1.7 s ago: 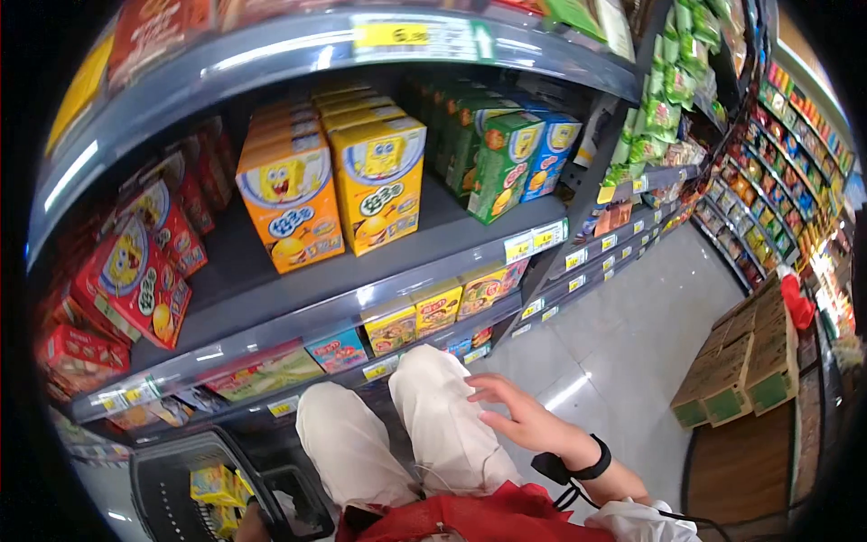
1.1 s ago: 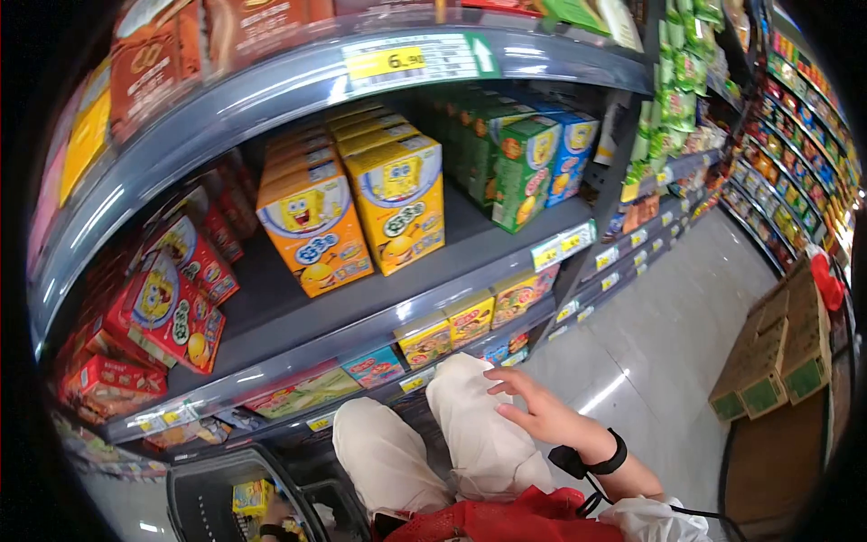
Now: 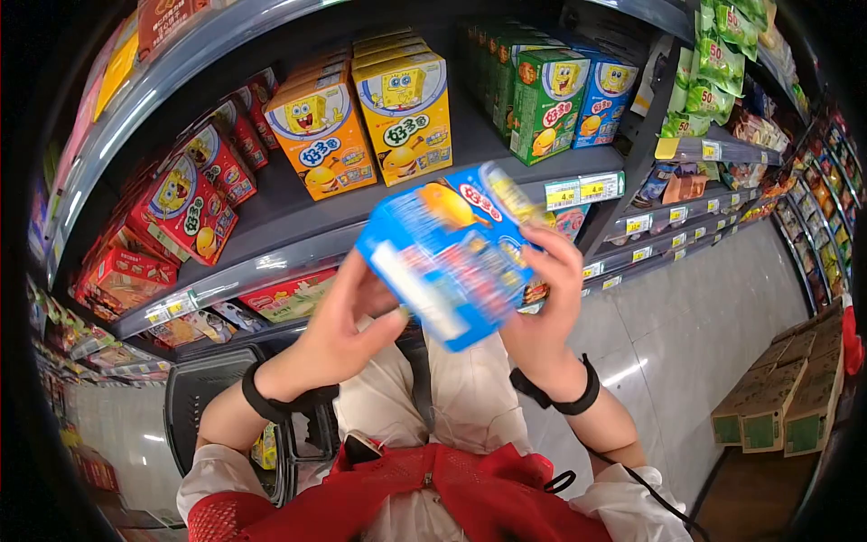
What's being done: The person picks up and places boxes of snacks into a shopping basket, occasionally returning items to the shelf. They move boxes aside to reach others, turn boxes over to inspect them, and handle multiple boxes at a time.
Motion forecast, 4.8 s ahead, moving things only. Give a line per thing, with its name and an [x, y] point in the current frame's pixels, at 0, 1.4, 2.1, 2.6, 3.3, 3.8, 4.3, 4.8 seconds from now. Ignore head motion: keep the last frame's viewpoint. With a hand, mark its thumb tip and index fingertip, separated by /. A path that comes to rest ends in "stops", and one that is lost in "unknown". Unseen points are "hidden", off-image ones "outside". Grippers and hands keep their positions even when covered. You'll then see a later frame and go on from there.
blue SpongeBob snack box: [454, 253] [459, 93] [462, 106] [461, 103] hidden hidden hidden hidden
row of golden yellow SpongeBob snack boxes: [405, 117] [404, 116] [405, 117] [406, 115] [412, 110] [411, 107] [411, 105] [415, 98]
row of orange SpongeBob snack boxes: [322, 137] [305, 123] [304, 125] stops
left hand: [402, 310]/[392, 233] [391, 122]/[387, 68] [391, 121]/[386, 70] [391, 122]/[389, 66] [390, 120]/[388, 60] [383, 97]/[384, 66] stops
right hand: [495, 279]/[521, 249] [445, 59]/[505, 26] [473, 89]/[467, 50] [455, 60]/[450, 45] [434, 47]/[432, 31] [430, 43]/[422, 27] [433, 40]/[422, 26] [416, 29]/[416, 14]

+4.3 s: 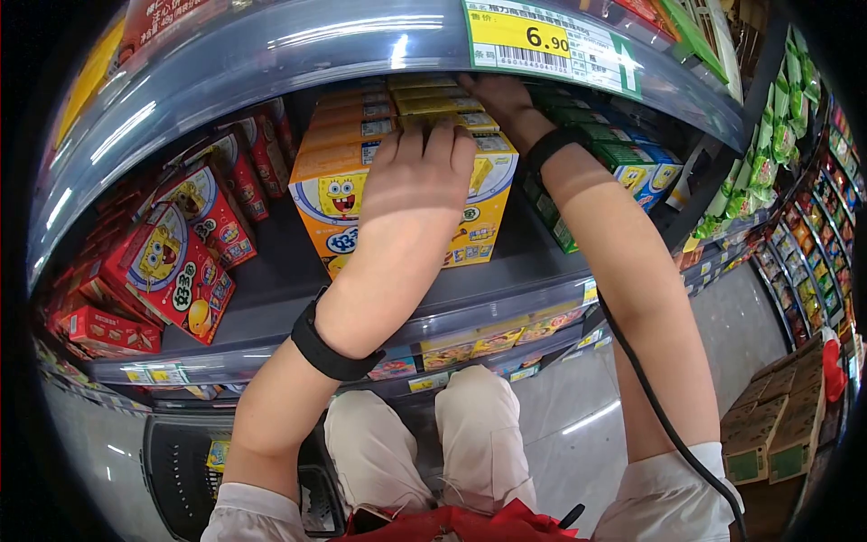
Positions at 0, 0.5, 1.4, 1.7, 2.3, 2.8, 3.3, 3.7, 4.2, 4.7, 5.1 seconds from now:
row of golden yellow SpongeBob snack boxes: [474, 192] [479, 185] [466, 202] [461, 197] [458, 197] [455, 190] [455, 190] [460, 197] [455, 195] [450, 203] [450, 203]
row of orange SpongeBob snack boxes: [332, 206] [334, 202] [335, 201] [337, 197] [334, 197] [349, 207] [349, 207] [351, 205] [349, 203] [354, 213] [354, 213]
row of green SpongeBob snack boxes: [620, 179] [620, 179] [620, 179] [612, 201] [598, 187] [595, 186] [585, 183] [594, 189] stops
left hand: [448, 179]/[454, 143] [451, 180]/[453, 144] [442, 217]/[459, 142] [442, 225]/[460, 141] [439, 222]/[459, 140] [463, 224]/[520, 190] [454, 214]/[511, 184] [382, 273]/[463, 228] [343, 273]/[419, 231] [279, 441]/[291, 434] [220, 462]/[225, 473]
right hand: [474, 98]/[461, 78] [453, 79]/[454, 61] [568, 111]/[588, 100] [598, 226]/[625, 237] [573, 211]/[591, 227] [594, 215]/[659, 190] [575, 205]/[647, 184] [603, 220]/[668, 194] [460, 277]/[458, 218] [467, 369]/[435, 338] [358, 454]/[322, 431]

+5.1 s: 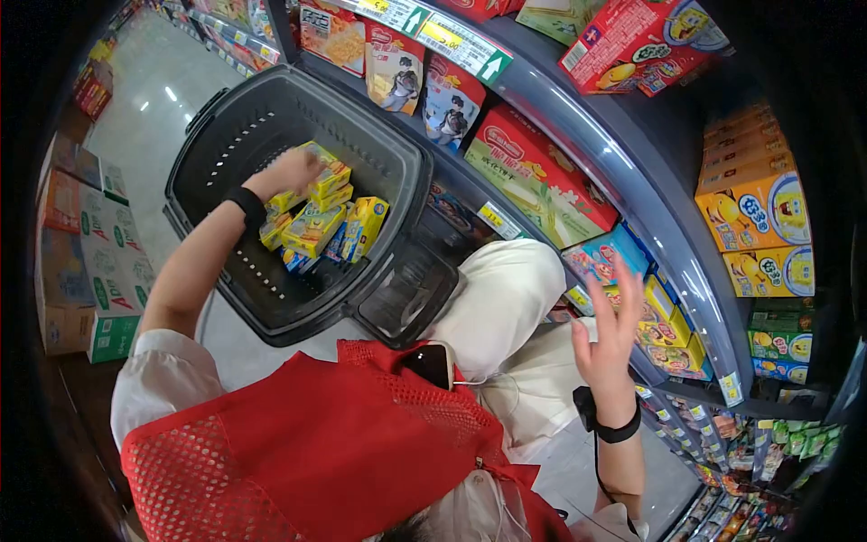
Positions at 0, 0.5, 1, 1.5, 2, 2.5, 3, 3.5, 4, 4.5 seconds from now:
yellow snack box with light blue front: [362, 228] [341, 225] [521, 260] [763, 382] [775, 327] [774, 317] [763, 290] [766, 307] [773, 266] [728, 194]
left hand: [324, 166]/[312, 180] [312, 244]/[306, 234] [405, 281]/[473, 168] [705, 385]/[781, 361] [723, 339]/[770, 331] [717, 315]/[760, 297] unknown
right hand: [572, 320]/[587, 276] [581, 333]/[615, 290] [557, 377]/[608, 292] [764, 441]/[796, 439] [789, 365]/[812, 347] [795, 354]/[817, 327] [793, 321]/[812, 302] [793, 338]/[812, 323] [807, 325]/[838, 302] [715, 293]/[766, 246]

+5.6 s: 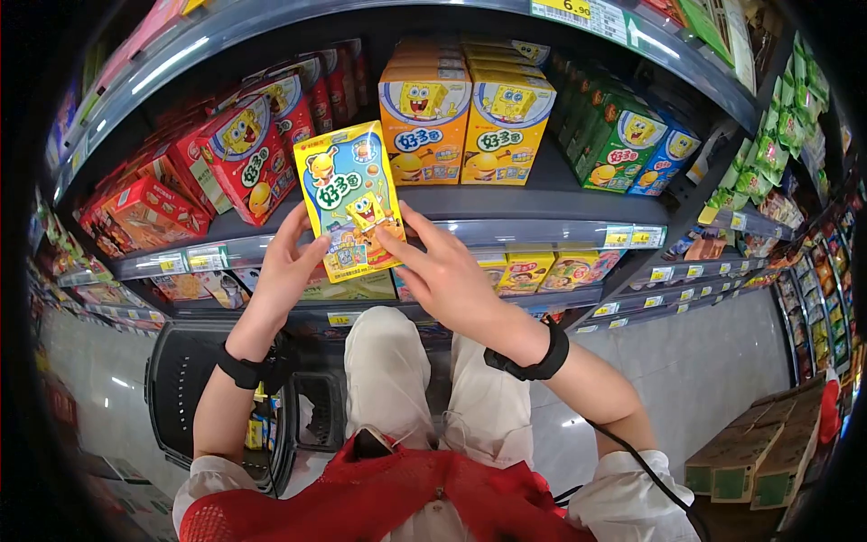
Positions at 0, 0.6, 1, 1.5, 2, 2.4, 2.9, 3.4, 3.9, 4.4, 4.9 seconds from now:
yellow snack box with light blue front: [351, 201] [350, 203] [334, 207] [332, 190] [333, 183] [332, 175] [329, 177] [371, 150] [365, 160] [373, 189] [358, 160]
yellow snack box with light blue front: hidden hidden hidden [273, 396] [292, 402] [275, 385] [224, 341] [312, 178] [317, 166] [320, 208] [379, 250]
left hand: [325, 237]/[315, 200] [326, 237]/[318, 204] [264, 246]/[289, 236] [218, 366]/[229, 376] [311, 400]/[303, 394] [275, 385]/[267, 374] [186, 339]/[204, 323] [281, 164]/[303, 165] [288, 147]/[308, 152] [301, 201]/[295, 173] [342, 247]/[314, 192]
right hand: [406, 270]/[379, 230] [406, 275]/[381, 232] [375, 244]/[362, 197] [360, 214]/[361, 170] [356, 230]/[355, 186] [355, 226]/[332, 189] [352, 221]/[333, 192] [370, 223]/[360, 197] [369, 238]/[358, 225] [365, 257]/[394, 179] [388, 233]/[398, 195]

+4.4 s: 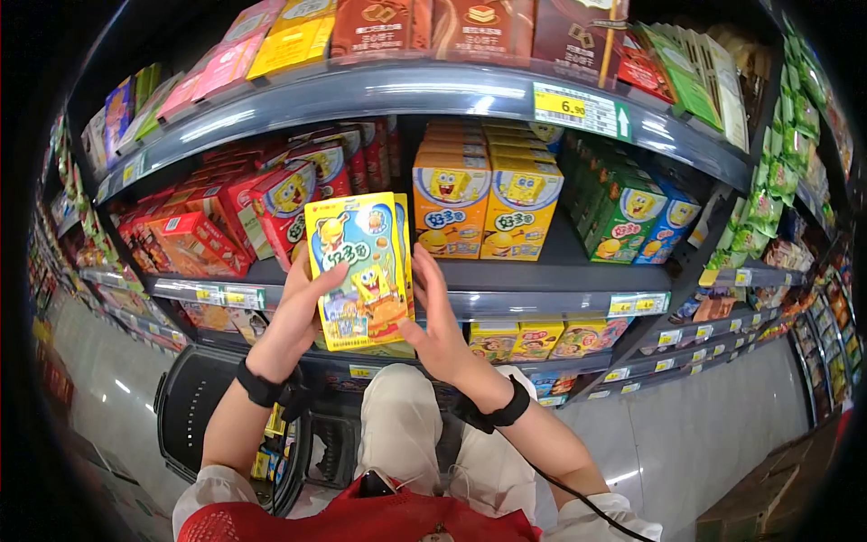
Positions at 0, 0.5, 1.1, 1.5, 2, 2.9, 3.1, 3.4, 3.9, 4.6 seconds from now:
yellow snack box with light blue front: [404, 260] [393, 235] [442, 253] [625, 206] [617, 182] [608, 181] [613, 173] [615, 175] [617, 179] [585, 171]
yellow snack box with light blue front: [358, 271] [406, 312] [452, 334] [614, 262] [599, 239] [589, 237] [593, 226] [596, 203] [593, 236] [572, 229]
left hand: [344, 264]/[338, 238] [376, 306]/[353, 257] [450, 405]/[401, 293] [580, 305]/[571, 199] [582, 245]/[597, 178] [601, 229]/[606, 170] [605, 220]/[603, 159] [619, 197]/[594, 160] [601, 235]/[619, 167] [530, 202]/[530, 148]
right hand: [394, 317]/[422, 253] [415, 299]/[424, 267] [477, 343]/[510, 267] [609, 290]/[675, 201] [607, 226]/[638, 183] [636, 219]/[635, 182] [635, 215]/[633, 186] [637, 216]/[636, 193] [644, 225]/[653, 189] [567, 258]/[607, 232]

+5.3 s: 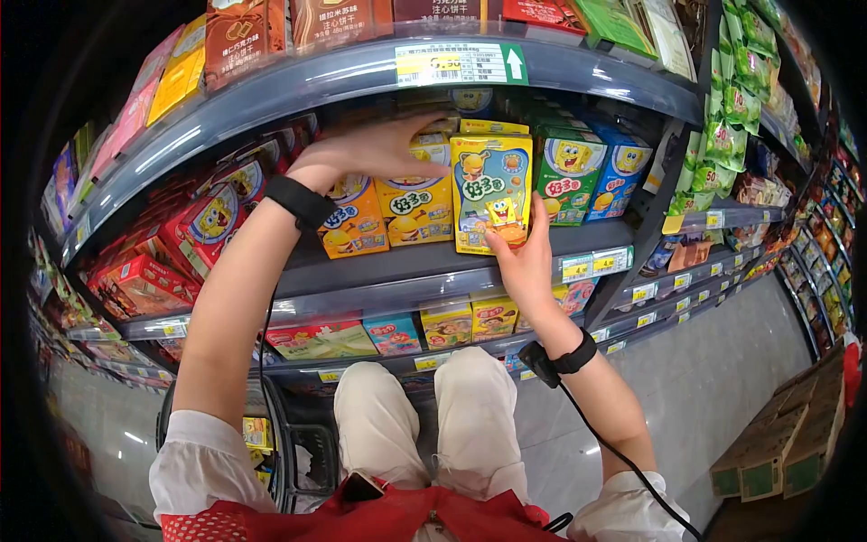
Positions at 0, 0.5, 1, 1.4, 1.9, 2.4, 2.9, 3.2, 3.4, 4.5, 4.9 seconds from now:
yellow snack box with light blue front: [493, 127] [505, 133] [520, 140] [382, 452] [258, 421] [273, 401] [269, 402] [266, 404] [261, 402] [503, 127] [500, 113]
yellow snack box with light blue front: [490, 194] [494, 191] [500, 200] [390, 361] [257, 372] [274, 357] [270, 359] [268, 363] [260, 360] [482, 182] [483, 172]
row of golden yellow SpongeBob snack boxes: [415, 190] [416, 191] [416, 191] [416, 191] [416, 191] [416, 191] [416, 191] [416, 191] [416, 191] [389, 214] [389, 212]
row of orange SpongeBob snack boxes: [351, 210] [341, 199] [341, 199] [341, 199] [341, 199] [341, 199] [341, 199] [341, 199] [341, 199] [304, 189] [321, 221]
left hand: [445, 176]/[437, 112] [497, 184]/[501, 112] [497, 205]/[529, 126] [356, 421]/[383, 356] [238, 432]/[225, 362] [252, 417]/[248, 345] [251, 417]/[242, 347] [250, 418]/[238, 349] [245, 418]/[229, 347] [480, 167]/[494, 119] [474, 166]/[485, 110]
right hand: [490, 234]/[535, 195] [497, 238]/[537, 197] [535, 231]/[541, 202] [503, 123]/[484, 137] [464, 100]/[439, 116] [458, 105]/[436, 120] [443, 107]/[424, 124] [433, 108]/[416, 124] [427, 105]/[411, 122] [506, 216]/[503, 158] [483, 164]/[485, 114]

